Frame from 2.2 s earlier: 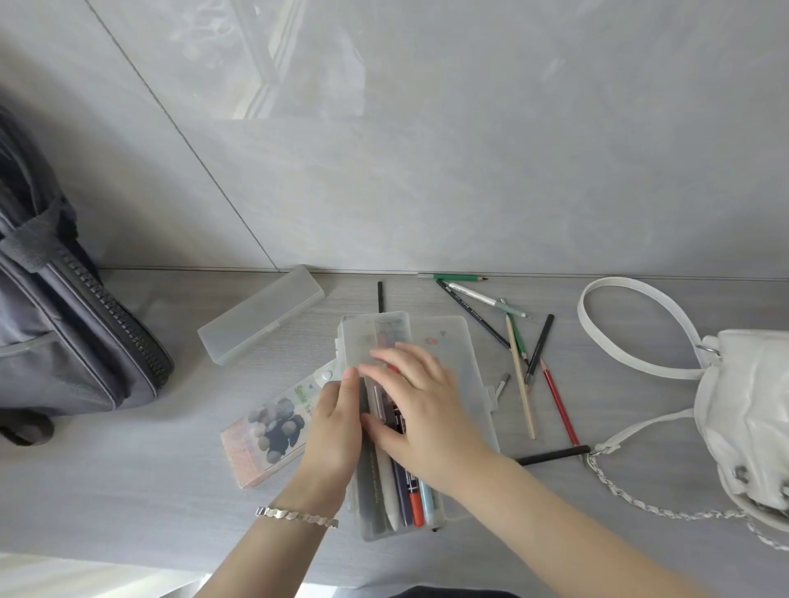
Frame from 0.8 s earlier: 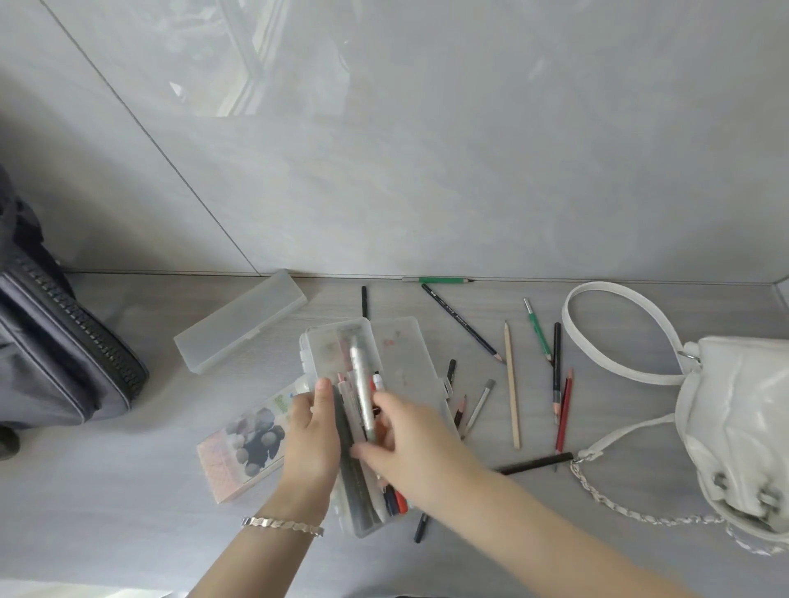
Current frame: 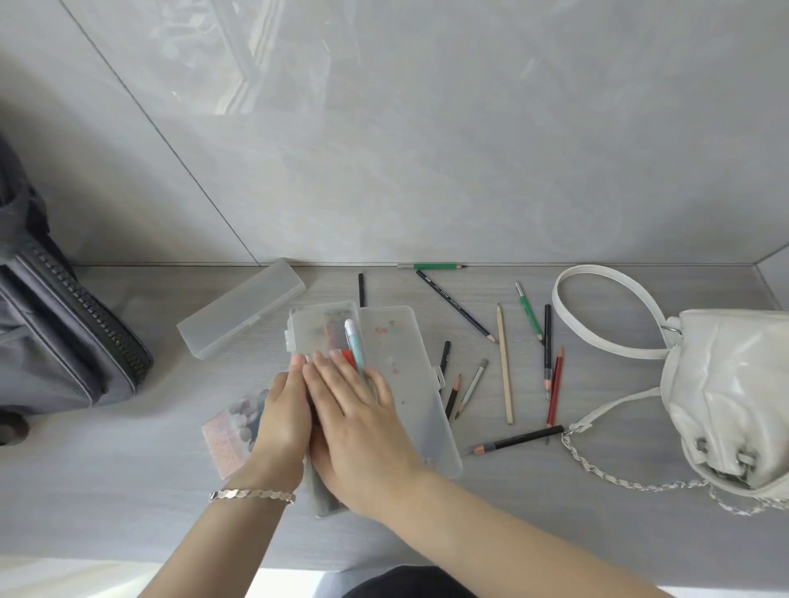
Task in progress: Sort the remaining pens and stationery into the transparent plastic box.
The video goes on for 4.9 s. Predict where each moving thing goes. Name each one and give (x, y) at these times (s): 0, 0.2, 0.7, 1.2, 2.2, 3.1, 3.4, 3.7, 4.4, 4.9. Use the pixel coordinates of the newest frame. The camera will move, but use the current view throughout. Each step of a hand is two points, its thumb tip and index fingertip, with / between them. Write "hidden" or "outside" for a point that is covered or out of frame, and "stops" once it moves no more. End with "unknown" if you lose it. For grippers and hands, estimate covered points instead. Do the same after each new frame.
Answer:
clear pen case with stickers: (351, 407) (342, 410) (345, 422) (333, 406) (373, 427) (242, 410) stops
plain translucent plastic box: (240, 308) (240, 308) (240, 308) (240, 308) (240, 308) (240, 308) (249, 300) (242, 289) (454, 384) (341, 365)
bunch of assorted pens: (351, 364) (338, 367) (340, 450) (329, 428) (378, 443) (242, 429) (241, 420) stops
left hand: (296, 352)/(323, 360) (287, 360)/(314, 371) (293, 373)/(319, 369) (270, 366)/(308, 371) (364, 389)/(369, 378) (262, 350)/(219, 355) (245, 323)/(222, 295) (243, 315)/(209, 288) (440, 388)/(442, 407) (324, 356)/(327, 339)
right hand: (315, 424)/(310, 369) (300, 439)/(293, 374) (328, 400)/(330, 361) (382, 355)/(404, 314) (386, 407)/(381, 395) (373, 399)/(363, 401) (384, 381)/(373, 383) (404, 381)/(390, 383) (488, 323)/(438, 339) (486, 409)/(464, 375)

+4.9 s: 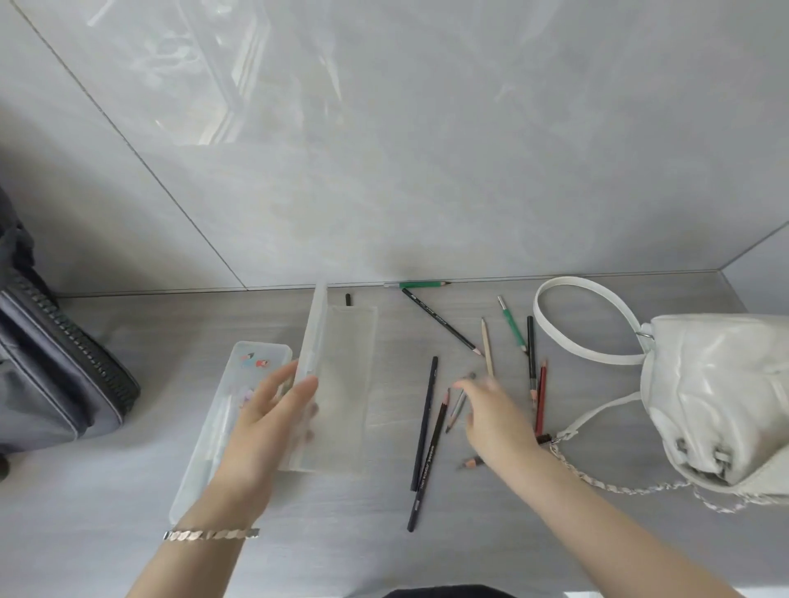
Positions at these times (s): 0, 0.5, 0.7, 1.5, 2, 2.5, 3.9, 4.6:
plain translucent plastic box: (330, 385) (341, 411) (342, 415) (373, 427) (373, 432) (422, 419) (404, 399) (393, 400)
natural wood pencil: (487, 349) (487, 349) (487, 349) (487, 349) (487, 349) (487, 349) (487, 349) (409, 374)
long black pencil: (429, 460) (433, 465) (434, 464) (445, 482) (450, 482) (406, 435) (411, 393) (396, 393)
short silver pencil: (459, 404) (462, 420) (463, 421) (467, 428) (470, 433) (416, 400) (422, 443) (413, 454)
thick black pencil: (503, 453) (503, 453) (503, 453) (490, 445) (487, 466) (420, 395) (423, 423) (403, 431)
left hand: (313, 377)/(316, 360) (326, 399)/(321, 386) (325, 402)/(319, 389) (356, 410)/(353, 399) (360, 415)/(354, 402) (405, 421)/(400, 401) (388, 404)/(377, 385) (381, 401)/(370, 384)
right hand: (476, 422)/(453, 390) (492, 410)/(462, 404) (502, 415)/(484, 410) (483, 453)/(491, 453) (450, 448)/(468, 457) (401, 403)/(407, 425) (426, 411)/(424, 409) (401, 376)/(403, 369)

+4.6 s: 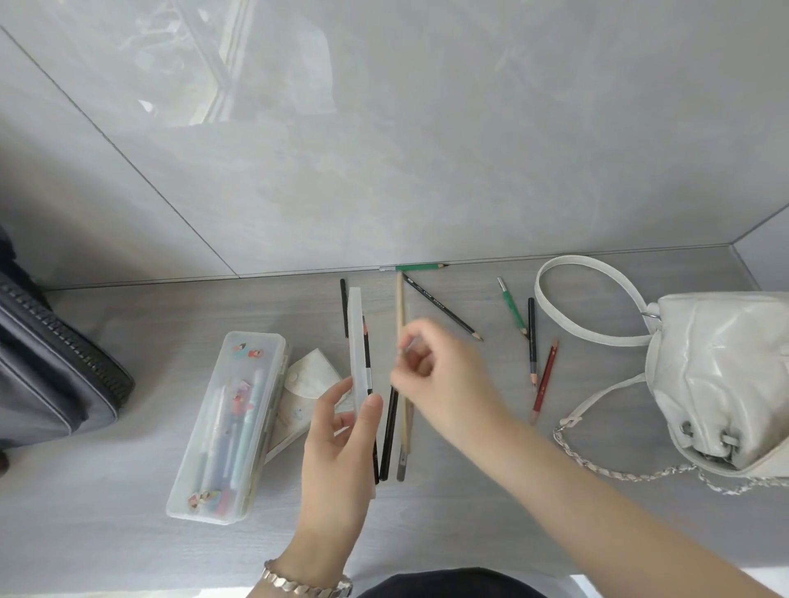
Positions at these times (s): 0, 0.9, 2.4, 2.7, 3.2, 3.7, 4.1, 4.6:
plain translucent plastic box: (385, 392) (367, 396) (328, 359) (326, 357) (354, 377) (319, 387) (303, 380) (354, 392)
natural wood pencil: (402, 364) (360, 372) (321, 367) (318, 363) (344, 384) (312, 394) (299, 389) (349, 400)
black pencil with white lettering: (443, 307) (443, 307) (433, 295) (424, 303) (397, 454) (407, 494) (425, 453) (391, 393)
long navy pencil: (417, 407) (417, 407) (425, 293) (431, 308) (422, 344) (437, 426) (437, 443) (401, 389)
long black pencil: (371, 399) (359, 411) (312, 370) (308, 367) (335, 385) (304, 395) (291, 391) (339, 402)
short silver pencil: (403, 450) hidden (363, 384) (359, 381) (384, 402) (353, 409) (342, 401) hidden
thick black pencil: (388, 432) (396, 396) (353, 381) (350, 379) (374, 398) (343, 406) (333, 399) (377, 418)
left hand: (374, 392)/(362, 374) (356, 390)/(345, 384) (308, 361)/(298, 355) (307, 357)/(297, 346) (332, 372)/(323, 363) (299, 384)/(287, 375) (284, 381)/(274, 369) (338, 389)/(322, 376)
right hand: (394, 365)/(395, 359) (374, 437)/(375, 422) (449, 318)/(450, 306) (449, 332)/(456, 333) (430, 386)/(417, 382) (429, 433)/(407, 425) (435, 446)/(432, 437) (375, 367)/(366, 374)

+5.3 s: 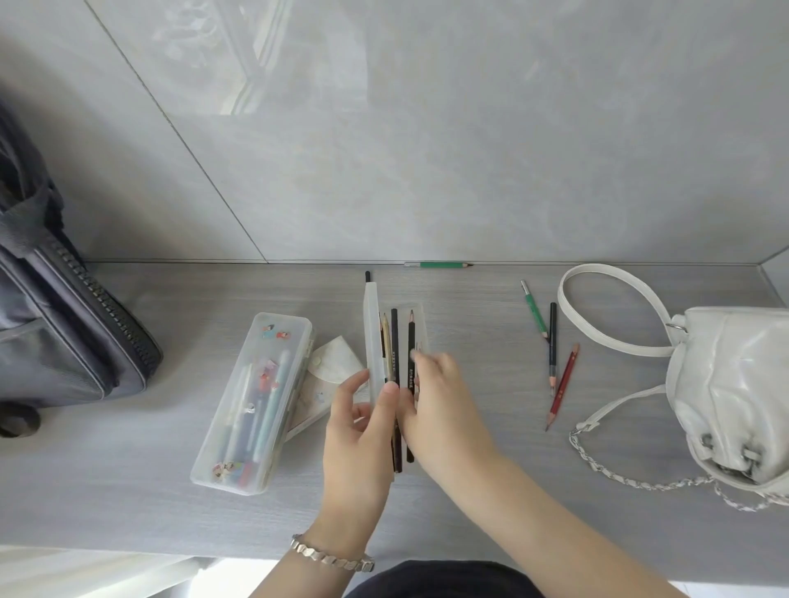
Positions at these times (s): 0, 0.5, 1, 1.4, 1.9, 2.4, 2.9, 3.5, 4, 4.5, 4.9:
plain translucent plastic box: (397, 380) (386, 374) (325, 321) (317, 291) (341, 296) (393, 342) (424, 370) (434, 381) (435, 364) stops
natural wood pencil: (387, 370) (381, 380) (315, 329) (307, 295) (332, 303) (390, 351) (413, 377) (420, 390) (425, 373) stops
red pencil: (562, 386) (562, 386) (562, 386) (562, 386) (562, 386) (562, 386) (562, 386) (562, 386) (565, 364) (568, 345) (542, 367)
green pencil with silver cap: (439, 264) (439, 264) (439, 264) (439, 264) (439, 275) (487, 357) (451, 387) (462, 404) (465, 383) (461, 379) (460, 378)
short black pencil with pink tip: (367, 277) (367, 277) (367, 277) (348, 282) (409, 308) (498, 345) (481, 365) (496, 395) (490, 381) (506, 361) (506, 359)
black pencil with white lettering: (411, 385) (401, 378) (333, 328) (322, 295) (348, 303) (405, 349) (428, 376) (435, 390) (440, 374) (437, 371) (436, 369)
long navy pencil: (396, 387) (394, 378) (322, 325) (313, 292) (338, 300) (397, 348) (420, 374) (428, 386) (431, 370) stops
long black pencil: (371, 384) (374, 384) (308, 328) (300, 294) (325, 302) (385, 351) (406, 376) (413, 387) (417, 372) stops
short silver pencil: hidden hidden (352, 343) (341, 310) (366, 321) (423, 367) hidden hidden hidden hidden hidden
thick black pencil: hidden hidden (343, 342) (335, 307) (359, 317) (415, 364) (440, 395) (446, 409) (451, 392) stops
left hand: (392, 382)/(381, 369) (375, 369)/(363, 361) (304, 313)/(299, 304) (300, 282)/(294, 278) (324, 289)/(319, 285) (364, 342)/(373, 337) (406, 369)/(398, 353) (414, 380)/(405, 367) (417, 358)/(408, 346) (414, 353)/(405, 344) (415, 351)/(406, 341)
right hand: (405, 378)/(408, 344) (397, 420)/(389, 381) (405, 312)/(375, 298) (388, 311)/(381, 309) (453, 287)/(451, 274) (484, 365)/(470, 344) (435, 381)/(449, 383) (456, 359)/(447, 378) (523, 348)/(536, 336) (560, 350)/(565, 365) (556, 370)/(551, 366)

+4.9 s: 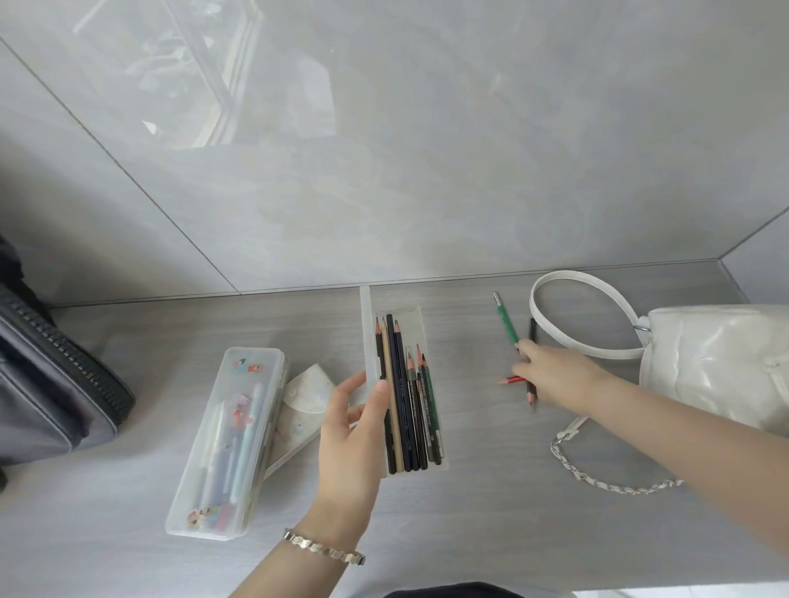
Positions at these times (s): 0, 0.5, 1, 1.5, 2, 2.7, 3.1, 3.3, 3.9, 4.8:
plain translucent plastic box: (403, 386) (407, 394) (407, 392) (411, 393) (422, 377) (408, 355) (400, 368) (406, 373) (410, 381) (368, 417)
natural wood pencil: (392, 395) (394, 402) (393, 403) (398, 403) (397, 385) (395, 362) (386, 377) (391, 383) hidden hidden
red pencil: (518, 379) (460, 363) (478, 381) (443, 405) (441, 389) (428, 363) (418, 379) (425, 384) (431, 398) hidden
green pencil with silver cap: (507, 321) (507, 321) (507, 321) (507, 321) (507, 321) (499, 359) (489, 349) (435, 365) (415, 408) hidden
black pencil with white lettering: (406, 395) (407, 401) (408, 401) (413, 402) (420, 385) (407, 364) (399, 377) (405, 383) hidden hidden
long navy pencil: (398, 392) (400, 398) (401, 398) (405, 399) (412, 381) (401, 360) (392, 374) (397, 380) (403, 384) hidden
long black pencil: (385, 395) (386, 400) (388, 401) (391, 402) (404, 384) (390, 360) (380, 375) (386, 382) hidden hidden
thick black pencil: (531, 361) (428, 380) (424, 412) (431, 411) (433, 399) (422, 376) (413, 388) (416, 392) (424, 404) hidden
left hand: (383, 378)/(374, 368) (388, 386)/(379, 375) (389, 388)/(379, 372) (391, 389)/(385, 373) (406, 368)/(399, 356) (390, 343)/(384, 336) (381, 354)/(373, 348) (388, 363)/(380, 354) (397, 373)/(387, 359) (375, 501)/(363, 445)
right hand: (533, 380)/(528, 376) (417, 365)/(430, 360) (469, 344)/(447, 343) (419, 378)/(433, 356) (442, 342)/(444, 345) (504, 360)/(489, 359) (485, 358)/(488, 353) (426, 361)/(429, 347) (449, 366)/(422, 383) (390, 440)/(386, 461)

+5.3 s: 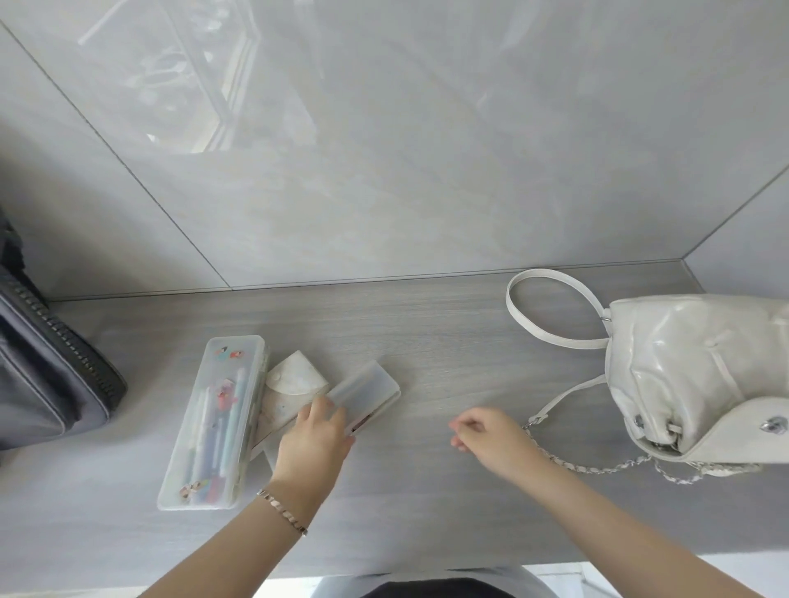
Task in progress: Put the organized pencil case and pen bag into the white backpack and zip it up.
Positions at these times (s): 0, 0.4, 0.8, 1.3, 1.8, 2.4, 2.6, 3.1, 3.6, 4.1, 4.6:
white quilted backpack: (700, 380) (700, 380) (700, 380) (700, 380) (695, 369) (479, 363) (472, 361) (465, 359) (465, 364) (466, 389) (483, 386)
left hand: (350, 448)/(339, 427) (306, 492)/(327, 452) (330, 462)/(342, 436) (492, 376)/(480, 370) (532, 407)/(527, 412) (458, 378)/(428, 399) (432, 379)/(405, 408) (426, 376)/(405, 410) (432, 386)/(403, 418) (445, 458)/(454, 373) (448, 437)/(468, 386)
right hand: (456, 426)/(447, 432) (438, 431)/(425, 434) (429, 438)/(418, 443) (572, 378)/(579, 385) (726, 418)/(735, 427) (463, 396)/(445, 363) (434, 396)/(427, 357) (475, 379)/(486, 372) (481, 387)/(475, 388) (463, 420)/(495, 403) (483, 377)/(521, 373)

